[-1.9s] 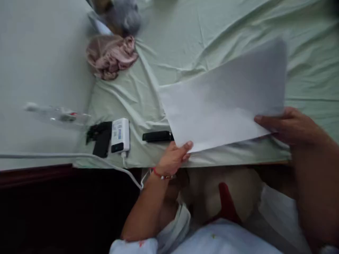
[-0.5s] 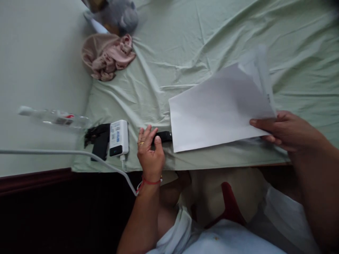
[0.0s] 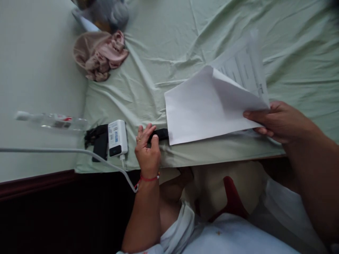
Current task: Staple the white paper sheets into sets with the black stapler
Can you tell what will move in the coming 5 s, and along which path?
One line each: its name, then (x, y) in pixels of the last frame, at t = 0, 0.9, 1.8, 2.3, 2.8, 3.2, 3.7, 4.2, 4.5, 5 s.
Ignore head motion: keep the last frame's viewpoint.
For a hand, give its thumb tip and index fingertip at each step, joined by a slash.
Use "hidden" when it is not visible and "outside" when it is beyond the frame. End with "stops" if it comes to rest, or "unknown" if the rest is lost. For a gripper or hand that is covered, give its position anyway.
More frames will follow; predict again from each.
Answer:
stack of white paper sheets: (213, 104) (210, 104) (249, 77) (240, 98) (243, 89) (247, 85) (256, 72) (245, 83) (234, 80) (257, 55)
left hand: (156, 135)/(157, 127) (165, 137)/(164, 129) (180, 128)/(184, 124) (203, 118)/(200, 121) (198, 116)/(195, 124) (199, 115)/(194, 129) (201, 118)/(194, 129) (188, 109)/(195, 116) (196, 113)/(191, 113) (191, 117)/(183, 114)
right hand: (242, 117)/(253, 120) (237, 115)/(243, 119) (284, 100)/(297, 98) (281, 98)/(284, 99) (283, 91)/(288, 94) (286, 88)/(293, 91) (295, 82)/(307, 88) (288, 89)/(295, 92) (291, 93)/(290, 86) (302, 87)/(327, 76)

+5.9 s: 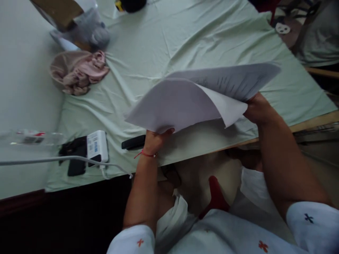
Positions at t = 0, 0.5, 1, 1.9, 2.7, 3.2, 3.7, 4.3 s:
stack of white paper sheets: (199, 99) (198, 107) (208, 104) (200, 117) (203, 127) (190, 112) (190, 94) (184, 93)
left hand: (173, 129)/(163, 119) (172, 129)/(163, 122) (174, 127)/(169, 126) (177, 124)/(176, 127) (182, 132)/(176, 144) (159, 125)/(162, 127) unknown
right hand: (221, 107)/(229, 95) (231, 100)/(235, 96) (222, 106)/(230, 99) (229, 98)/(232, 86) (201, 102)/(194, 89) (221, 103)/(223, 105) (221, 99)/(226, 102) (215, 113)/(220, 112)

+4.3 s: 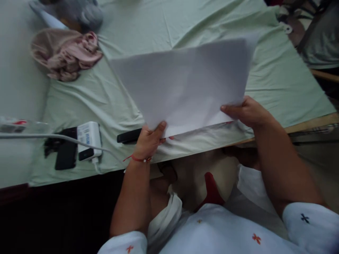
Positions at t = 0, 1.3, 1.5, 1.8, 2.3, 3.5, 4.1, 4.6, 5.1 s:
stack of white paper sheets: (188, 86) (186, 99) (185, 101) (185, 100) (185, 98) (189, 100) (193, 97) (202, 88) (193, 105)
black stapler: (130, 136) (136, 136) (137, 135) (135, 135) (134, 135) (121, 137) stops
left hand: (170, 121)/(168, 123) (131, 136)/(132, 129) (135, 136)/(137, 128) (137, 136)/(138, 128) (141, 136)/(142, 129) (151, 125)/(152, 124) (160, 118)/(158, 125) (163, 117)/(162, 127) (159, 115)/(160, 118)

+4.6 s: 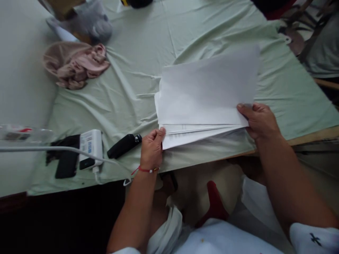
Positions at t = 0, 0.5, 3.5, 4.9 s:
stack of white paper sheets: (207, 99) (197, 116) (200, 116) (206, 138)
left hand: (167, 127)/(165, 137) (163, 126)/(164, 127) (163, 135)/(155, 134) (184, 139)/(181, 142)
right hand: (234, 104)/(240, 108) (228, 119)/(231, 119) unknown

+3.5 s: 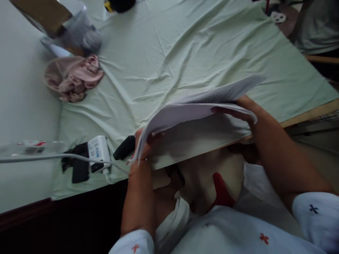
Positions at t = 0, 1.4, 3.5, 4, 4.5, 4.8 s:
stack of white paper sheets: (193, 109) (201, 129) (184, 100) (187, 92) (184, 84) (181, 92)
left hand: (161, 132)/(153, 133) (180, 133)/(178, 137) unknown

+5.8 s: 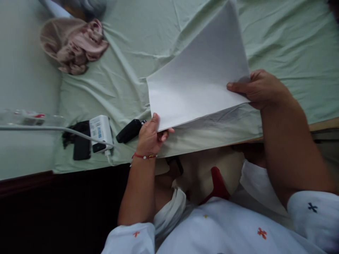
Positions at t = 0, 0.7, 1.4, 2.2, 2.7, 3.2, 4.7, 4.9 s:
stack of white paper sheets: (200, 81) (197, 71) (194, 77) (192, 82) (193, 80) (196, 76) (197, 89) (199, 79)
left hand: (161, 107)/(166, 121) (158, 123)/(155, 119) (150, 121)/(144, 113) (146, 121)/(133, 108) (150, 121)/(137, 121) (155, 121)/(147, 110) (171, 126)/(162, 124) (171, 126)/(163, 124)
right hand: (225, 88)/(230, 87) (226, 85)/(230, 82) (221, 89)/(226, 86) (220, 91)/(224, 89) (222, 90)/(224, 88) (223, 88)/(228, 88) (232, 85)/(233, 85) (236, 88)/(234, 79)

